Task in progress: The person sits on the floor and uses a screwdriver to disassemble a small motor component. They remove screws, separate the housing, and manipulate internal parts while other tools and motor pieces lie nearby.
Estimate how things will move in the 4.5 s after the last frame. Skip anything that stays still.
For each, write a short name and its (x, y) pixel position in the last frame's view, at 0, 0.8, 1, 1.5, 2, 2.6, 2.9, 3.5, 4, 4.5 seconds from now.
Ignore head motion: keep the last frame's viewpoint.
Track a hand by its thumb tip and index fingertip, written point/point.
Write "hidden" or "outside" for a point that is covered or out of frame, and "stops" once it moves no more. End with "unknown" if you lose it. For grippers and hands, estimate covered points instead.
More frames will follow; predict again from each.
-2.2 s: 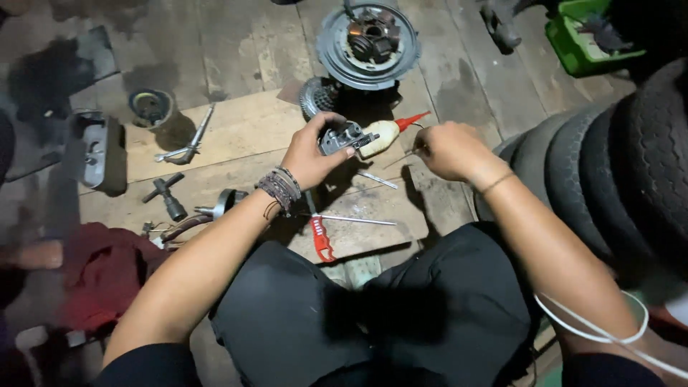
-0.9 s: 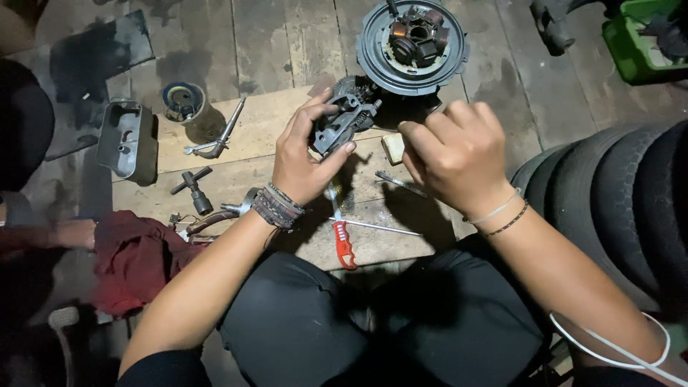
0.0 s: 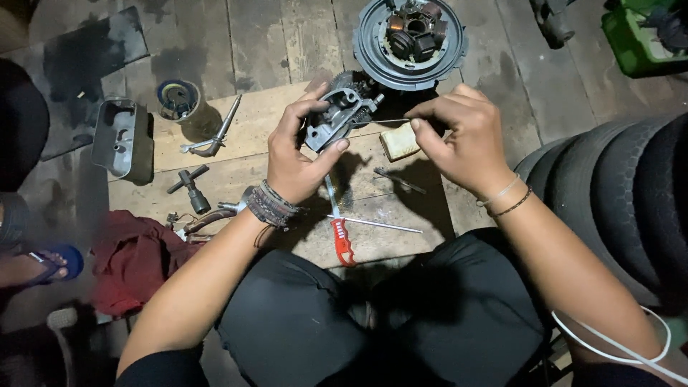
grey metal housing with round pulley: (339, 118) (340, 120) (341, 122) (338, 127) (353, 146) (332, 131) (324, 118) (321, 119) (322, 117) (327, 121)
thin metal screwdriver rod: (396, 120) (388, 128) (397, 122) (444, 141) (426, 135) (402, 126) (393, 109) (382, 117) (386, 116) (379, 126)
left hand: (347, 139)/(325, 107) (348, 139)/(327, 107) (349, 141)/(329, 108) (336, 132)/(323, 106) (358, 150)/(346, 127) (335, 136)/(319, 106) (299, 108)/(303, 96) (270, 102)/(312, 107) (283, 101)/(327, 116) (284, 109)/(333, 128)
right hand: (416, 119)/(412, 119) (418, 124)/(417, 123) (417, 121)/(414, 120) (452, 140)/(459, 136) (460, 165)/(465, 168) (425, 123)/(419, 116) (420, 115)/(411, 108) (403, 133)/(396, 123) (418, 126)/(404, 115) (397, 132)/(385, 123)

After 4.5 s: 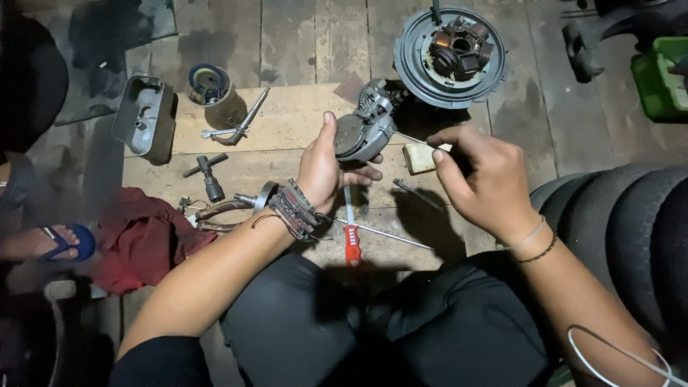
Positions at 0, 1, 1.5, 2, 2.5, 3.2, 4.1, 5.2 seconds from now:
grey metal housing with round pulley: (364, 129) (365, 132) (364, 134) (368, 131) (364, 135) (368, 134) (370, 140) (373, 145)
thin metal screwdriver rod: (421, 142) (461, 118) (437, 123) (429, 132) (421, 141) hidden (424, 138) (413, 136)
left hand: (325, 111)/(368, 137) (335, 118)/(360, 137) (336, 117)/(359, 131) (341, 117)/(359, 128) (332, 117)/(369, 148) (341, 116)/(361, 129) (343, 120)/(364, 148) (356, 128)/(374, 159)
right hand: (438, 151)/(428, 140) (474, 141)/(480, 129) (464, 142)/(458, 134) (466, 148)/(479, 143) (450, 158)/(440, 150) (465, 146)/(471, 141) (454, 155)/(458, 149) (445, 162)/(438, 152)

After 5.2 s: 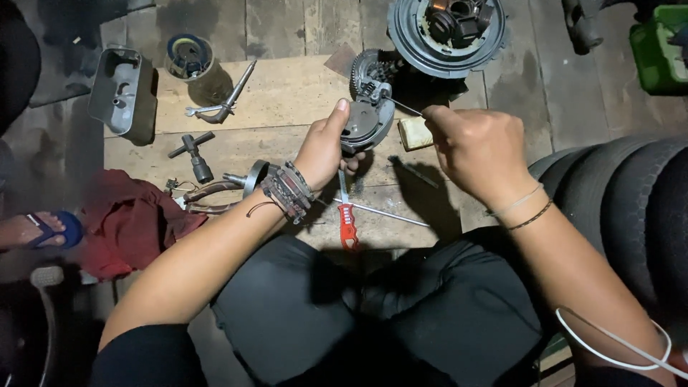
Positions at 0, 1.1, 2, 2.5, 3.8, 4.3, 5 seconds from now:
grey metal housing with round pulley: (367, 118) (366, 120) (370, 120) (360, 119) (355, 125) (341, 112) (352, 126)
thin metal screwdriver rod: (409, 108) (415, 109) (411, 115) (408, 120) (414, 124) stops
left hand: (349, 99)/(369, 133) (346, 102)/(364, 131) (350, 104)/(368, 136) (329, 107)/(339, 132) (342, 101)/(347, 125) (318, 88)/(331, 112) (338, 95)/(343, 121)
right hand: (443, 134)/(436, 124) (444, 125)/(438, 118) (437, 141)/(435, 132) (448, 138)/(431, 128) (439, 133)/(435, 129) (430, 147)/(419, 135) (434, 132)/(425, 129)

